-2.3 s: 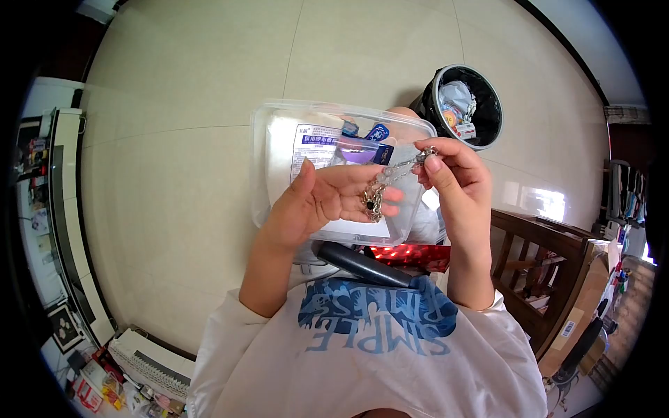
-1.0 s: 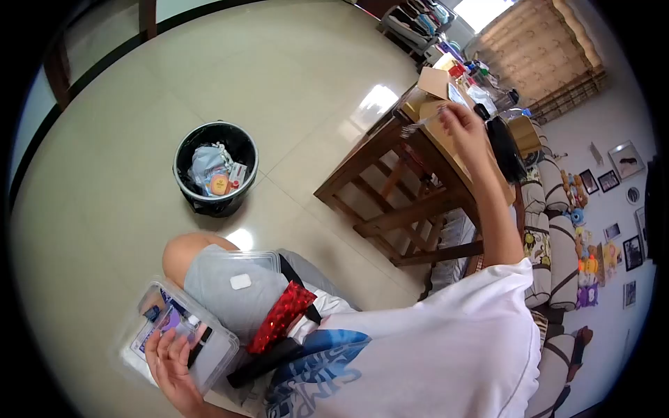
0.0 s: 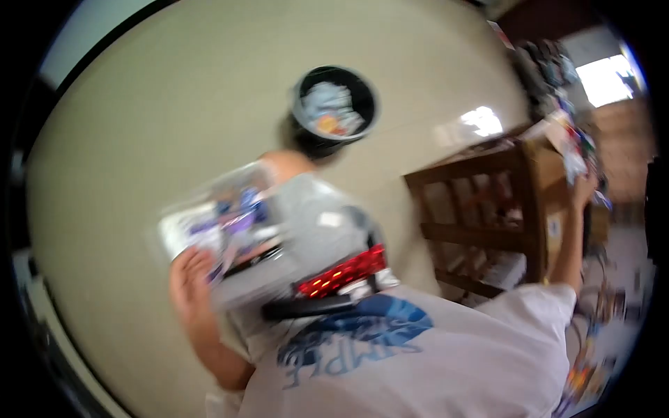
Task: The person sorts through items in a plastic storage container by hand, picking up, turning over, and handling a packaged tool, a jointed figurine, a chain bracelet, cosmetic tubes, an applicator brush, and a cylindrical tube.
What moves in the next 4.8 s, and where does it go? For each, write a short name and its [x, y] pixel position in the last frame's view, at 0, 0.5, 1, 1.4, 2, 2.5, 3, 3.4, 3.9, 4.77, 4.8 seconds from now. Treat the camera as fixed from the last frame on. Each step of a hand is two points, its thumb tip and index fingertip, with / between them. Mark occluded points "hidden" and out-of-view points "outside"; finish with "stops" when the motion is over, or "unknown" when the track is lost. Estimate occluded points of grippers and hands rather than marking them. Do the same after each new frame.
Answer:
clear plastic storage container: [225, 236] [221, 249] stops
light blue tube with white cap: hidden [234, 252] [238, 250] [240, 248] [239, 238] [188, 269] [205, 254] [174, 267] [184, 272] stops
pink and white cylindrical tube: [254, 252] [254, 252] [254, 252] [254, 252] [254, 252] [254, 252] [255, 253] [227, 267] [209, 262] [216, 254] [218, 252]
purple tool in clear packaging: [239, 226] [239, 226] [231, 235] [221, 242] [217, 243] [217, 243] [239, 238] [225, 265] stops
left hand: [199, 271]/[193, 247] [264, 309]/[261, 301] [266, 306]/[262, 302] [260, 306]/[253, 302] [229, 286]/[214, 269] [193, 269]/[182, 262] [212, 253]/[195, 249] [188, 276]/[161, 268] [201, 283]/[188, 268] [213, 274]/[191, 265] [213, 275]/[190, 265]
right hand: [582, 171]/[586, 159] [298, 228]/[272, 225] [263, 233]/[260, 226] [255, 242]/[250, 232] [248, 229]/[249, 215] [259, 247]/[256, 240] [277, 251]/[277, 248] [244, 257]/[242, 246] [218, 228]/[238, 246] [232, 223]/[221, 227] [233, 221]/[222, 226]

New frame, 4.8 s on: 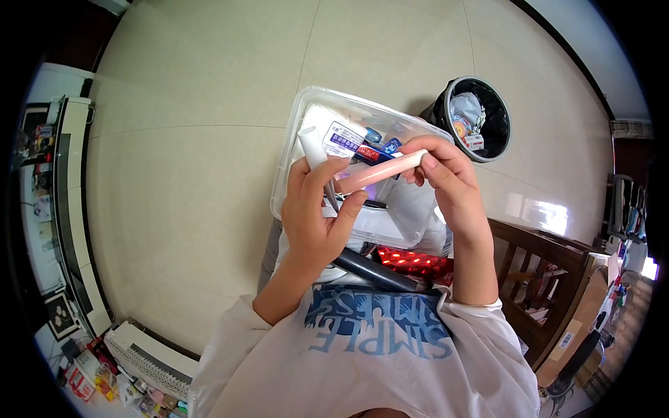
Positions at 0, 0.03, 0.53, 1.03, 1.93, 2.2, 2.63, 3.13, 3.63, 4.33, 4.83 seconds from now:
light blue tube with white cap: [319, 162] [321, 162] [332, 161] [332, 166] [335, 167] [341, 171] [352, 167] [388, 178] [398, 171] [383, 185] [413, 123]
pink and white cylindrical tube: [380, 171] [386, 170] [430, 166] [435, 167] [434, 169] [393, 185] [385, 186] [384, 218] [338, 180] [349, 165] [317, 162]
left hand: [356, 187]/[343, 164] [356, 188]/[343, 163] [365, 192]/[356, 169] [362, 192]/[356, 170] [363, 194]/[359, 172] [377, 203]/[366, 172] [377, 200]/[368, 182] [378, 230]/[370, 207] [370, 210]/[351, 191] [357, 184]/[346, 176] [337, 178]/[329, 181]
right hand: [428, 156]/[405, 152] [430, 155]/[406, 151] [448, 143]/[433, 140] [446, 146]/[432, 142] [447, 151]/[433, 147] [430, 164]/[415, 155] [425, 180]/[416, 149] [399, 176]/[385, 154] [443, 151]/[437, 130] [383, 204]/[399, 176] [444, 166]/[452, 151]

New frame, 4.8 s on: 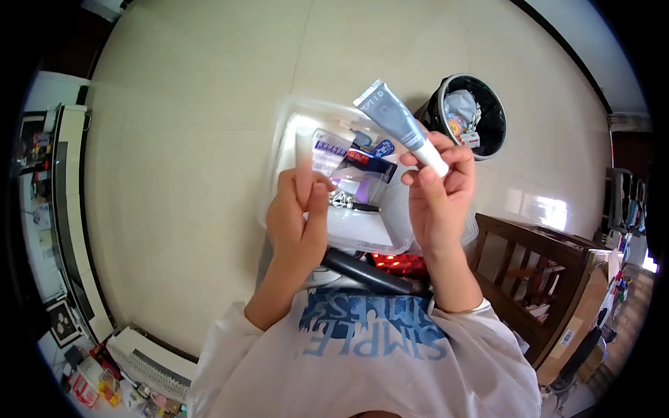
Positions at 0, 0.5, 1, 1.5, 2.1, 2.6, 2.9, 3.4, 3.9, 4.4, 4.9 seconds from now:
light blue tube with white cap: [399, 125] [417, 122] [442, 111] [449, 113] [442, 120] [449, 120] [446, 115] [441, 116] [443, 117] [420, 136] [409, 127]
pink and white cylindrical tube: [304, 167] [295, 165] [323, 162] [333, 164] [342, 163] [347, 168] [349, 170] [351, 169] stops
left hand: [324, 184]/[316, 186] [313, 181]/[312, 183] [336, 173]/[327, 173] [342, 174]/[330, 172] [345, 177]/[335, 173] [349, 179]/[338, 178] stops
right hand: [432, 169]/[441, 152] [428, 175]/[451, 163] [469, 143]/[456, 145] [467, 147]/[453, 132] [468, 150]/[447, 137] [469, 150]/[445, 128] [458, 147]/[437, 127] [454, 147]/[433, 128] [453, 146]/[433, 129] [447, 156]/[450, 137] [415, 159]/[432, 146]

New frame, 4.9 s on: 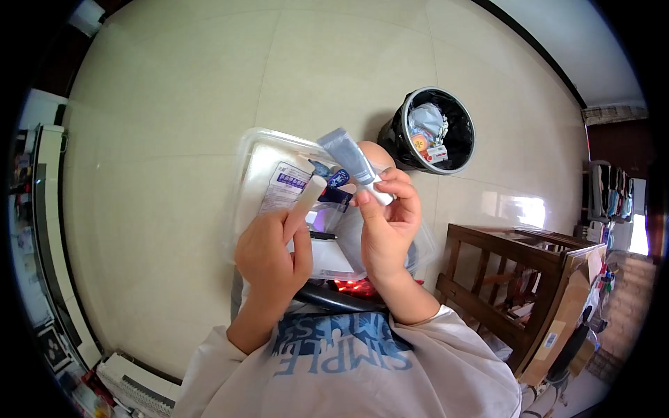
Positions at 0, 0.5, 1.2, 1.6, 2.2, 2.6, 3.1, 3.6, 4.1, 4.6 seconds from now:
clear plastic storage container: [311, 206] [311, 206] [311, 206] [311, 206] [291, 218] [285, 224] [282, 226] [281, 214] stops
light blue tube with white cap: [354, 164] [335, 146] [352, 145] [501, 123] hidden hidden hidden hidden hidden hidden
pink and white cylindrical tube: [302, 209] [288, 175] [287, 179] [292, 181] [206, 251] [229, 228] [211, 216] [242, 207] [230, 221] [183, 212]
dark blue tube with silver cap: [332, 195] [332, 195] [332, 195] [332, 195] [332, 195] [315, 194] [307, 205] [370, 195] [325, 192] [288, 186]
left hand: [299, 223]/[290, 222] [291, 194]/[278, 202] [290, 200]/[277, 206] [293, 203]/[280, 208] [215, 275]/[227, 229] [233, 255]/[246, 229] [227, 239]/[234, 215] [268, 214]/[253, 224] [288, 251]/[251, 244] [218, 221]/[210, 211]
right hand: [362, 197]/[379, 182] [339, 178]/[353, 148] [376, 167]/[352, 162] [497, 144]/[510, 139] [317, 210]/[318, 186] [337, 211]/[337, 196] [317, 232]/[320, 209] [387, 216]/[397, 190] [406, 133]/[391, 152] [355, 170]/[354, 160]

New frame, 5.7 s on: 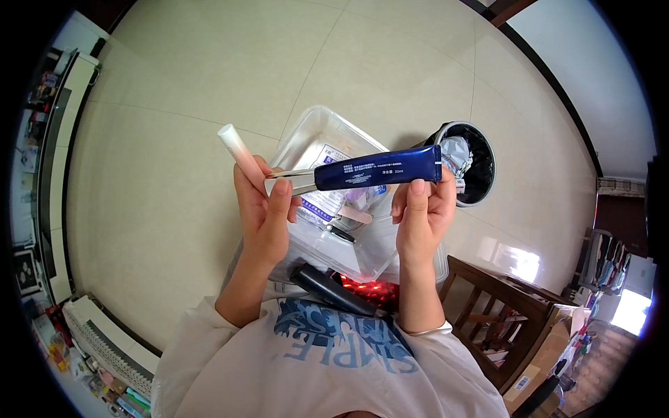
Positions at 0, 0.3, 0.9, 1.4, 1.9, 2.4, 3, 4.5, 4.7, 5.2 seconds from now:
pink and white cylindrical tube: [244, 159] [244, 160] [262, 175] [265, 180] [254, 171] [257, 183] [250, 179] [241, 197] [237, 194] [203, 171]
dark blue tube with silver cap: [359, 172] [359, 171] [359, 173] [395, 173] [409, 166] [369, 190] [363, 172] [356, 178] [352, 178] [307, 187]
left hand: [281, 179]/[269, 170] [284, 181]/[270, 170] [320, 199]/[280, 193] [319, 206]/[282, 199] [296, 185]/[272, 191] [308, 195]/[274, 199] [296, 193]/[273, 183] [297, 203]/[263, 197] [287, 196]/[258, 198] [253, 166]/[226, 170]
right hand: [419, 180]/[422, 161] [419, 178]/[420, 159] [340, 198]/[332, 176] [390, 176]/[395, 159] [447, 181]/[446, 163] [418, 209]/[407, 174] [406, 176]/[403, 153] [407, 175]/[429, 145] [398, 187]/[435, 170] [333, 236]/[345, 200]

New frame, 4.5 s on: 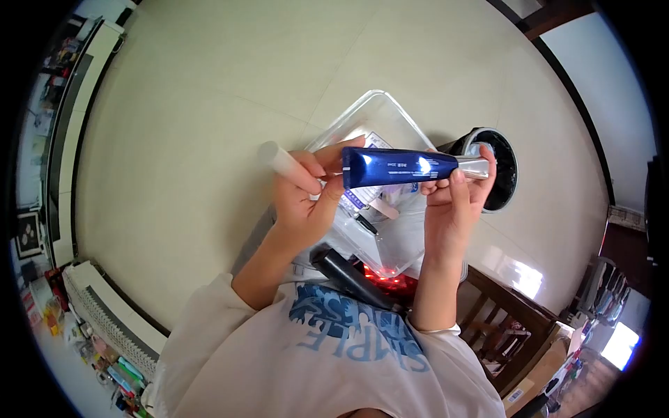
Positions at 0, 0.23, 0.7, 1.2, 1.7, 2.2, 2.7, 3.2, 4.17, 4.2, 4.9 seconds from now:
pink and white cylindrical tube: [292, 169] [285, 166] [252, 136] [266, 135] [261, 135] [264, 135] [265, 135] [269, 132] hidden hidden [268, 133]
dark blue tube with silver cap: [413, 166] [409, 165] [361, 168] [358, 174] [359, 175] [361, 173] [359, 174] [359, 171] stops
left hand: [349, 183]/[316, 172] [338, 174]/[307, 173] [311, 138]/[277, 138] [325, 143]/[293, 141] [325, 145]/[289, 142] [328, 146]/[294, 140] [323, 141]/[293, 139] [324, 139]/[297, 136] unknown
right hand: [459, 170]/[478, 145] [451, 180]/[483, 170] [376, 222]/[391, 187] [366, 241]/[378, 186] [376, 242]/[381, 191] [376, 242]/[382, 189] [374, 244]/[380, 191] [374, 237]/[378, 188] stops

